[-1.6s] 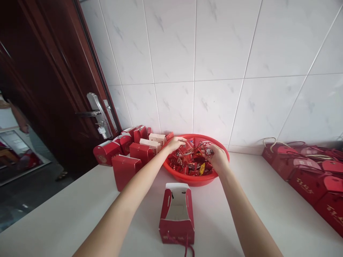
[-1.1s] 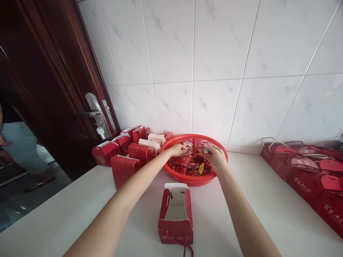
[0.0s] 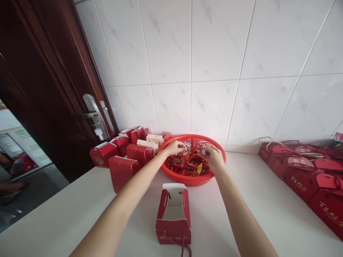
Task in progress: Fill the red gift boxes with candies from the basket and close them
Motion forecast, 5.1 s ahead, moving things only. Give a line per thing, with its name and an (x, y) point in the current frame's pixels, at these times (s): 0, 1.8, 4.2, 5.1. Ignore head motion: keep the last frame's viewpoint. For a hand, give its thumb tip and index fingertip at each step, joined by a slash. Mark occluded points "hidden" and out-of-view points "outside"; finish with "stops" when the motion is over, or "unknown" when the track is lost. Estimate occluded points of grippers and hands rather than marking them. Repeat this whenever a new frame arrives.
handful of red wrapped candies: (205, 151) (206, 151) (211, 148) (211, 148)
left hand: (187, 151)/(187, 152) (183, 158)/(182, 155) (194, 154)/(195, 155) (186, 141)/(186, 146)
right hand: (202, 147)/(205, 147) (203, 146)/(205, 146) (212, 145)/(213, 146) (211, 144)/(212, 145)

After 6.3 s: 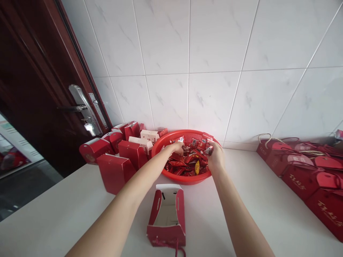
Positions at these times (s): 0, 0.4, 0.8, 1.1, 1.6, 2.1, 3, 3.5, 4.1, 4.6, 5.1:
left hand: (182, 155)/(183, 150) (184, 151)/(188, 148) (185, 147)/(187, 147) unknown

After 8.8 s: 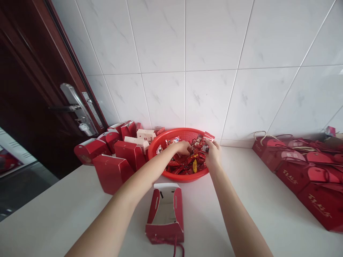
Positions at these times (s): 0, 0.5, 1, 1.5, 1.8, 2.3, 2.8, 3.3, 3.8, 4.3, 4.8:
handful of red wrapped candies: (206, 143) (204, 143) (204, 142) (199, 139) (192, 141) (192, 142) (198, 142) (201, 141) (207, 145) (204, 146) (186, 152)
orange-red wrapped candy: hidden hidden hidden (177, 141) (169, 145) (165, 146) (172, 147) (175, 154) (181, 158) (160, 196) (167, 213)
right hand: (204, 139)/(207, 140) (205, 139)/(207, 141) (206, 138)/(206, 139) (201, 134)/(201, 135) (191, 133)/(194, 135) (192, 132)/(196, 134) (199, 132)/(201, 135) (199, 135)/(200, 135) (205, 141)/(201, 137) (203, 141)/(199, 139) (183, 147)/(183, 144)

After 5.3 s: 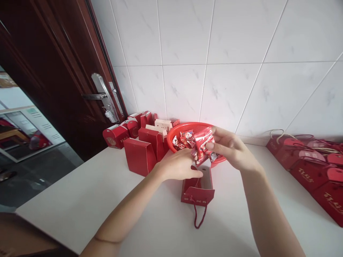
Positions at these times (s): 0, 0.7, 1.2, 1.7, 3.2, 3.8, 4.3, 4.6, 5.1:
red gift box with cord handles: (191, 193) (196, 193) (196, 194) (198, 194) (197, 186) (198, 191) (200, 192) stops
handful of red wrapped candies: (203, 146) (198, 163) (198, 168) (195, 176) (196, 188) hidden hidden hidden hidden
right hand: (205, 145)/(201, 139) (203, 168)/(202, 166) (201, 172)/(199, 173) (201, 175)/(196, 182) (209, 173)/(199, 168) (209, 189)/(216, 186) (212, 181)/(209, 174) (210, 185)/(211, 180) (211, 190)/(206, 189)

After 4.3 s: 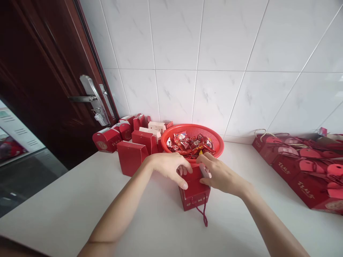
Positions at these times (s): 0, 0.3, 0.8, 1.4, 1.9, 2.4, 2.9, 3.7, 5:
red gift box with cord handles: (194, 189) (194, 190) (194, 191) (200, 197) (201, 198) (204, 197) (204, 197) (205, 198) (209, 186)
left hand: (187, 190)/(191, 176) (196, 190)/(195, 175) (189, 187)/(198, 180) (206, 201)/(197, 178) (208, 200)/(198, 172) (208, 195)/(200, 171) (195, 182)/(203, 174) (209, 174)/(214, 171) (207, 168)/(213, 161)
right hand: (205, 178)/(202, 172) (203, 182)/(203, 178) (204, 186)/(199, 187) (216, 194)/(219, 197) (236, 186)/(234, 190) (232, 196)/(220, 183) (220, 194)/(216, 190) (214, 185)/(213, 192) (213, 168)/(219, 173)

